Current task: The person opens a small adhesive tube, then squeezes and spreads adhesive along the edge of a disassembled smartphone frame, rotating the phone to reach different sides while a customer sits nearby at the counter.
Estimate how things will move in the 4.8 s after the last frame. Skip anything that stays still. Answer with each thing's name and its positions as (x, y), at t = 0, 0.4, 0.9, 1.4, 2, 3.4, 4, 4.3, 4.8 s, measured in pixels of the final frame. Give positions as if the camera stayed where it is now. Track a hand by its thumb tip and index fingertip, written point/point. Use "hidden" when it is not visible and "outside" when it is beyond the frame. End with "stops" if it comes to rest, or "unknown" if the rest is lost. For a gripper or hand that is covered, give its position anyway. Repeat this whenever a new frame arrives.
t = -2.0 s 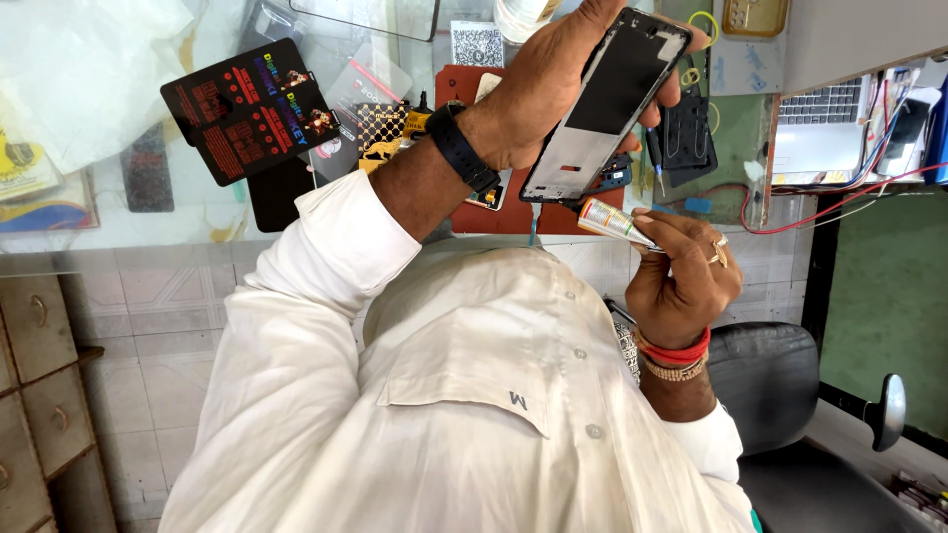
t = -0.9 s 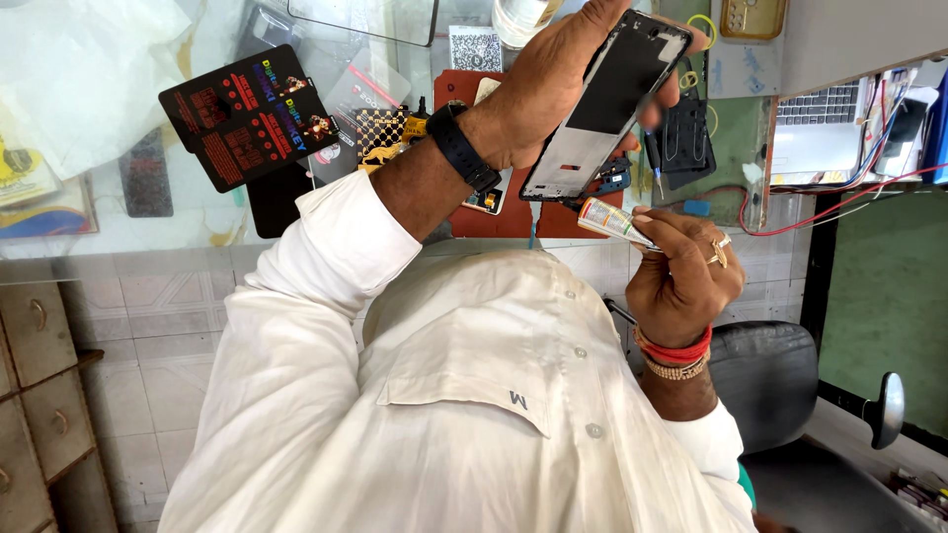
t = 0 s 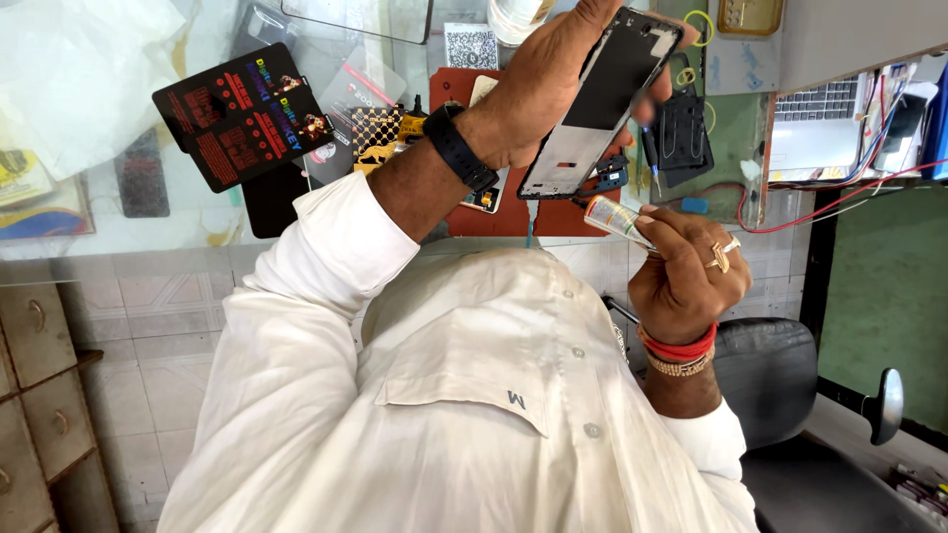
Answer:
black and silver smartphone frame: (600, 105) (597, 102) (580, 133) (569, 155) stops
small silver and orange adhesive tube: (618, 219) (618, 216) (663, 130) (628, 121) (620, 125) (629, 122) stops
left hand: outside/(684, 34) outside/(678, 22) (511, 28)/(619, 28) (507, 61)/(605, 58) (507, 68)/(596, 64) (518, 74)/(604, 68) (521, 75)/(608, 72) (522, 76)/(609, 73) (521, 80)/(597, 71)
right hand: (664, 223)/(647, 220) (668, 231)/(643, 217) (680, 153)/(703, 138) (650, 143)/(664, 128) (638, 148)/(654, 133) (646, 146)/(663, 128) stops

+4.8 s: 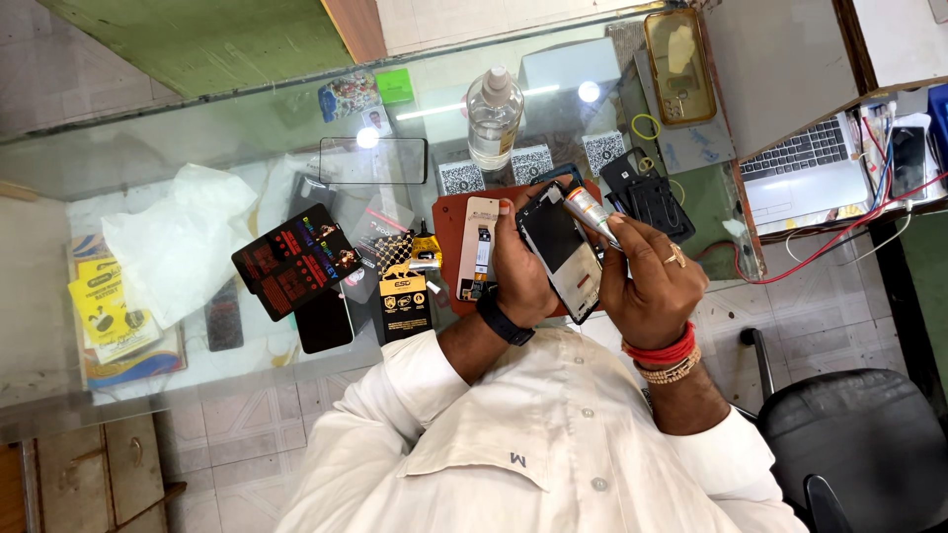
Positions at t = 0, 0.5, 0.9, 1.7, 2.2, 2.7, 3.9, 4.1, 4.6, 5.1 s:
black and silver smartphone frame: (561, 252) (553, 240) (550, 238) (550, 240) (550, 240) (551, 241) (547, 236) (547, 235) (542, 233) (539, 234)
small silver and orange adhesive tube: (591, 215) (577, 210) (573, 209) (577, 222) (581, 231) (584, 238) (591, 252) (592, 254) (592, 260) (594, 265)
left hand: (503, 199)/(564, 181) (493, 201)/(546, 174) (492, 199)/(543, 173) (488, 204)/(541, 173) (490, 202)/(543, 173) (490, 204)/(540, 171) (487, 205)/(536, 169) (484, 203)/(538, 166) (482, 203)/(525, 167) (478, 205)/(523, 167)
right hand: (616, 233)/(616, 217) (591, 230)/(599, 218) (588, 230)/(594, 217) (596, 243)/(600, 229) (599, 249)/(603, 238) (605, 261)/(608, 245) (611, 274)/(614, 259) (609, 273)/(615, 261) (612, 279)/(615, 264) (614, 285)/(617, 271)

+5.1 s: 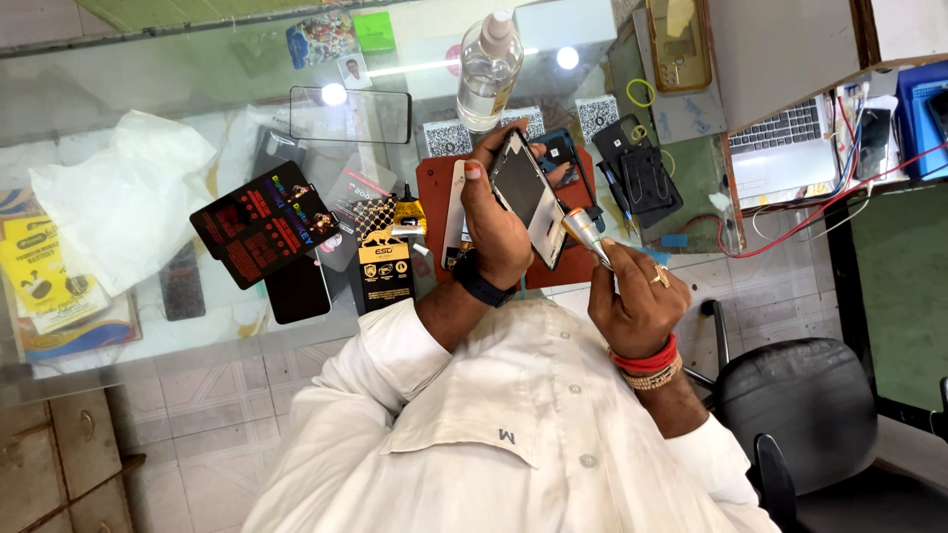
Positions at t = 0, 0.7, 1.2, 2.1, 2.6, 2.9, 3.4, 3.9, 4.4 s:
small silver and orange adhesive tube: (584, 232) (588, 237) (591, 240) (595, 242) (599, 242) (597, 241) (601, 242) (599, 245) (612, 233)
left hand: (466, 165)/(514, 126) (461, 166)/(508, 123) (461, 165)/(513, 123) (471, 180)/(519, 130) (466, 193)/(512, 130) (459, 194)/(507, 133) (437, 188)/(497, 129) (434, 192)/(492, 131) (432, 191)/(489, 133)
right hand: (603, 253)/(608, 239) (607, 256)/(612, 243) (610, 262)/(614, 247) (613, 260)/(617, 248) (616, 261)/(622, 247) (612, 260)/(621, 247) (615, 260)/(625, 249) (614, 260)/(625, 251) (623, 249)/(634, 238)

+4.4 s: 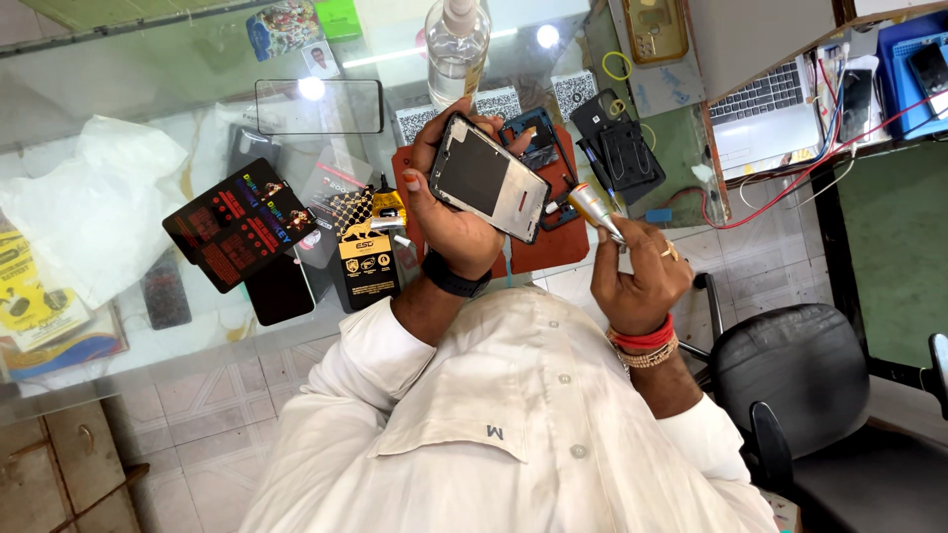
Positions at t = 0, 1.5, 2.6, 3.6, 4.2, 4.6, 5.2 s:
black and silver smartphone frame: (489, 178) (508, 193) (515, 191) (521, 197) (508, 200) (479, 179) (500, 185)
small silver and orange adhesive tube: (594, 210) (494, 196) (499, 192) (513, 191) (535, 209) (608, 203) (499, 195)
left hand: (404, 178)/(460, 114) (429, 141)/(507, 125) (439, 144)/(517, 125) (446, 148)/(523, 131) (429, 138)/(525, 131) (389, 128)/(482, 110) (416, 125)/(508, 112)
right hand: (607, 226)/(616, 214) (518, 210)/(521, 198) (528, 208)/(527, 194) (537, 208)/(539, 194) (562, 226)/(569, 213) (624, 206)/(638, 198) (529, 206)/(532, 193)

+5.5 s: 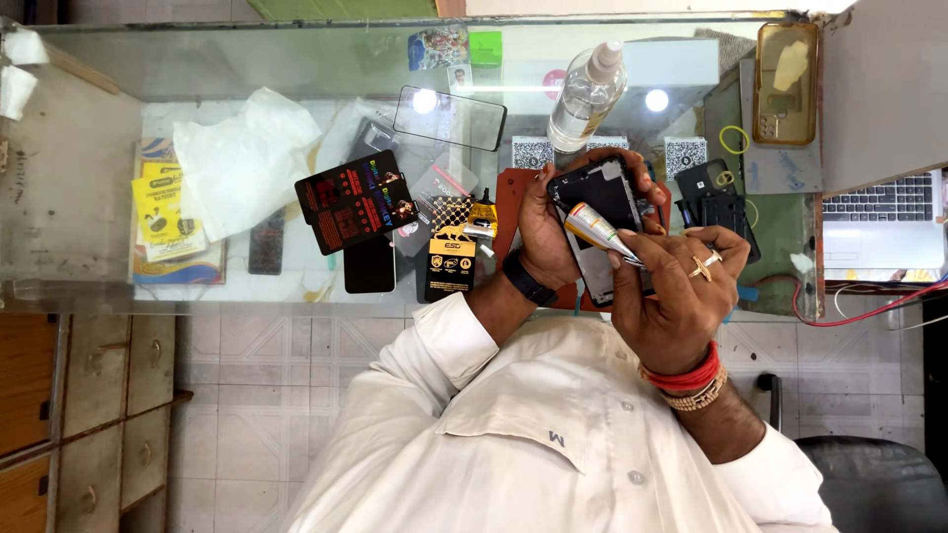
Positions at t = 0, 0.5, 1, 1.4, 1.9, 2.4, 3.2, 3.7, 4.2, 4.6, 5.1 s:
small silver and orange adhesive tube: (597, 231) (600, 229) (602, 234) (602, 237) (601, 241) (603, 247) (606, 253) (606, 258) (606, 263) (609, 268) (609, 272)
left hand: (541, 161)/(630, 168) (549, 164)/(637, 175) (552, 162)/(639, 173) (550, 162)/(636, 173) (547, 163)/(631, 169) (542, 162)/(630, 169) (543, 158)/(628, 164) (541, 160)/(624, 164) (537, 161)/(624, 162) (535, 159)/(619, 158) (531, 157)/(614, 152)
right hand: (620, 244)/(625, 236) (620, 244)/(627, 235) (621, 247)/(628, 239) (620, 248)/(629, 244) (625, 256)/(629, 249) (626, 260)/(630, 254) (628, 268)/(633, 258) (627, 271)/(633, 264) (627, 277)/(633, 270) stops

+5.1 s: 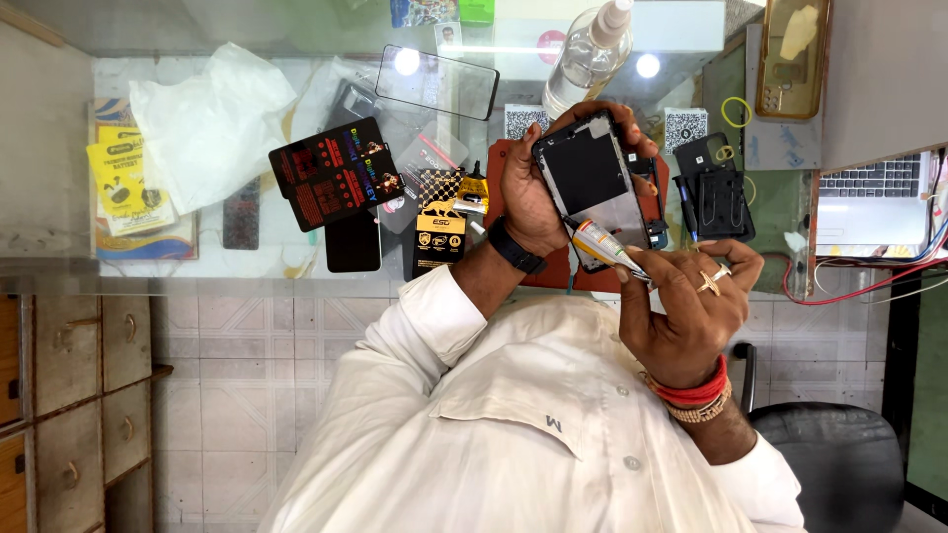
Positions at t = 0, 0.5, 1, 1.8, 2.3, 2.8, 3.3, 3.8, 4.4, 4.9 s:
black and silver smartphone frame: (591, 190) (589, 189) (587, 185) (584, 180) (583, 177) stops
small silver and orange adhesive tube: (604, 247) (605, 253) (607, 258) (611, 265) (613, 271) (617, 274) (618, 277) (617, 280) (623, 289) (623, 288)
right hand: (626, 259)/(633, 252) (629, 264)/(632, 259) (628, 269)/(635, 265) (634, 275)/(637, 269) (637, 283)/(641, 275) (636, 284)/(642, 278) (643, 290)/(646, 283) (645, 294)/(646, 287) (647, 300)/(649, 294) (648, 300)/(650, 294)

